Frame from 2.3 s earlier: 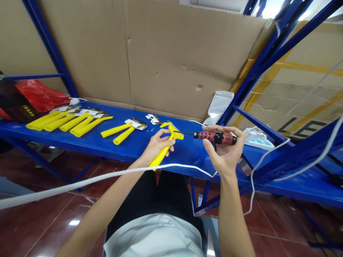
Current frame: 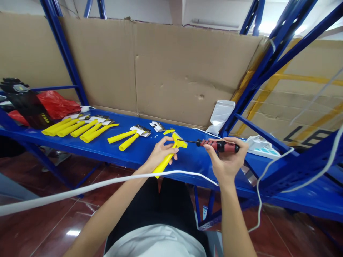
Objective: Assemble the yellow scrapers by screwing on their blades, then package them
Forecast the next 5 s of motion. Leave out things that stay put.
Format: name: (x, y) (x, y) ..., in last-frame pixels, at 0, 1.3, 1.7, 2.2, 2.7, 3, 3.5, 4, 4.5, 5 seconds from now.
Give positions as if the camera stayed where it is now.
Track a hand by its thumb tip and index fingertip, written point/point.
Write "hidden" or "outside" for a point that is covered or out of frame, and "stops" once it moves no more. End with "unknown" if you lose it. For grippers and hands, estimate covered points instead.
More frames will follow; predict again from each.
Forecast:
red and black screwdriver: (214, 145) (215, 145) (204, 150) (215, 142) (223, 141) (236, 140) (223, 138) (213, 141) (211, 141) (226, 139)
yellow scraper with blade: (168, 157) (168, 158) (165, 151) (163, 148) (178, 153) (184, 140) (178, 137) (184, 144) (193, 150) (206, 145)
left hand: (181, 150)/(174, 142) (183, 151)/(174, 142) (176, 145)/(169, 135) (171, 142)/(164, 130) (189, 156)/(184, 144) (182, 150)/(180, 144) (173, 138)/(178, 140) (181, 145)/(185, 151) (192, 157)/(196, 164) (172, 131)/(172, 132)
right hand: (203, 146)/(226, 139) (205, 142)/(225, 143) (198, 152)/(204, 148) (204, 144)/(207, 151) (200, 144)/(212, 148) (216, 136)/(222, 139) (207, 138)/(204, 135) (199, 142)/(194, 136) (193, 145)/(194, 142) (206, 140)/(207, 137)

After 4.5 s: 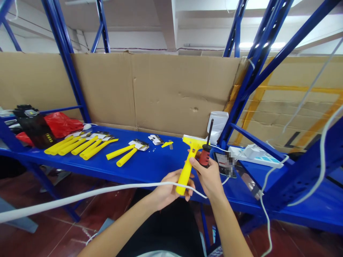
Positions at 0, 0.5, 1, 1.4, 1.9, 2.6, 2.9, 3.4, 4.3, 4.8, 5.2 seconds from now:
red and black screwdriver: (205, 153) (219, 150) (223, 149) (217, 150) (221, 150) (237, 153) (225, 153) (218, 151) (210, 152) (192, 157) (216, 152)
yellow scraper with blade: (189, 163) (201, 158) (205, 155) (202, 156) (204, 155) (212, 150) (203, 150) (201, 150) (182, 145) (177, 144) (182, 154)
black and white packaging card: (155, 139) (155, 139) (157, 138) (157, 140) (165, 132) (180, 151) (183, 150) (188, 153) (181, 153) (177, 151) (195, 140)
left hand: (188, 171)/(192, 177) (169, 144)/(169, 145) (157, 142)/(155, 139) (158, 144)/(157, 139) (168, 132)/(167, 131) (172, 144)/(175, 149) (175, 146)/(178, 150) (181, 149)/(177, 153) (179, 159)/(181, 161) (176, 159)/(176, 157) (179, 164)/(180, 158)
right hand: (187, 158)/(190, 154) (199, 153)/(202, 149) (209, 149)/(207, 147) (205, 148)/(205, 147) (209, 147)/(207, 148) (221, 147)/(218, 141) (206, 150)/(205, 147) (204, 148)/(204, 148) (199, 153)/(194, 149) (183, 160)/(184, 157) (201, 151)/(204, 152)

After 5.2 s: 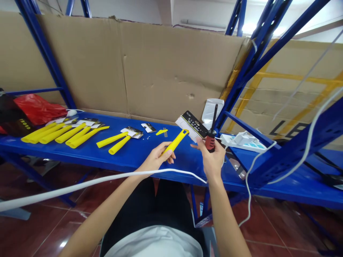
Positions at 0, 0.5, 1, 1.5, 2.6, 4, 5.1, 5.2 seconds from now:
red and black screwdriver: (211, 138) (218, 139) (219, 141) (199, 138) (198, 139) (217, 142) (220, 141) (219, 142)
yellow scraper with blade: (177, 141) (182, 144) (181, 145) (177, 149) (153, 162) (143, 165) (112, 131) (107, 129)
black and white packaging card: (192, 126) (196, 128) (196, 128) (175, 136) (159, 129) (163, 138) (121, 112) (119, 114)
left hand: (175, 150)/(175, 145) (175, 152)/(177, 147) (176, 153)/(177, 148) (172, 150)/(174, 139) (158, 134)/(157, 138) (161, 149)/(159, 151) (122, 117)/(124, 126) (120, 116)/(118, 125)
right hand: (196, 137)/(199, 138) (203, 136)/(207, 137) (204, 136)/(207, 137) (187, 142)/(190, 141) (187, 141)/(189, 143) (211, 146)/(217, 147) (214, 145)/(219, 146) (214, 145)/(219, 145)

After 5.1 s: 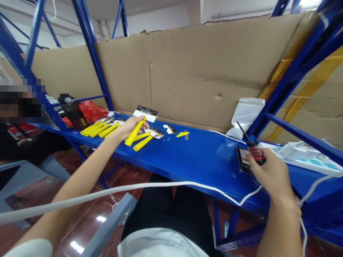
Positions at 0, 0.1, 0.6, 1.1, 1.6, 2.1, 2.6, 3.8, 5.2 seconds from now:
red and black screwdriver: (255, 151) (254, 151) (263, 153) (263, 153) (266, 152) (265, 153) (265, 153) (264, 152) (257, 148)
yellow scraper with blade: (136, 131) (133, 128) (121, 135) (126, 138) stops
black and white packaging card: (146, 114) (144, 115) (134, 127) stops
yellow scraper without blade: (111, 129) hidden hidden hidden hidden hidden hidden (124, 107) (224, 153)
packaged yellow scraper: (140, 136) (140, 136) (140, 136) (128, 140) stops
left hand: (146, 118)/(147, 126) (145, 117)/(143, 125) (149, 133)/(141, 134) (141, 133)/(134, 136) (138, 133)/(133, 134) (106, 129)/(101, 130) (116, 128)/(114, 130) (123, 119)/(125, 109) (225, 173)/(229, 147)
right hand: (245, 154)/(253, 156) (246, 154)/(253, 156) (253, 156)/(260, 158) (253, 155)/(259, 158) (254, 155)/(262, 159) unknown

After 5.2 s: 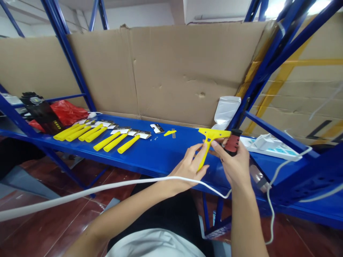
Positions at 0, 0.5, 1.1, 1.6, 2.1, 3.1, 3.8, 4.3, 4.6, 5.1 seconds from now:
red and black screwdriver: (233, 141) (218, 138) (220, 138) (229, 140) (214, 141) (205, 142) stops
yellow scraper without blade: (206, 148) (197, 148) (206, 155) (215, 152) (206, 155) (203, 159) stops
small yellow clamp plate: (170, 132) (170, 132) (173, 132) (175, 132) (174, 130) (175, 124) (184, 127) (184, 128) (184, 127) (186, 131)
metal scraper blade: (174, 136) (174, 136) hidden hidden hidden (186, 127) (195, 132) (195, 131) (195, 130) (196, 133)
left hand: (208, 167)/(210, 142) (202, 153)/(199, 140) (192, 131)/(191, 137) (176, 135)/(173, 137) (172, 134)/(173, 130) (182, 130)/(180, 129) (193, 135)/(189, 133) (195, 134)/(188, 133) (195, 132)/(188, 132) (197, 136)/(188, 135)
right hand: (212, 141)/(221, 144) (202, 142)/(204, 136) (206, 140)/(207, 134) (211, 141)/(229, 134) (198, 143)/(205, 142) (193, 144)/(195, 144) (195, 143)/(196, 144) stops

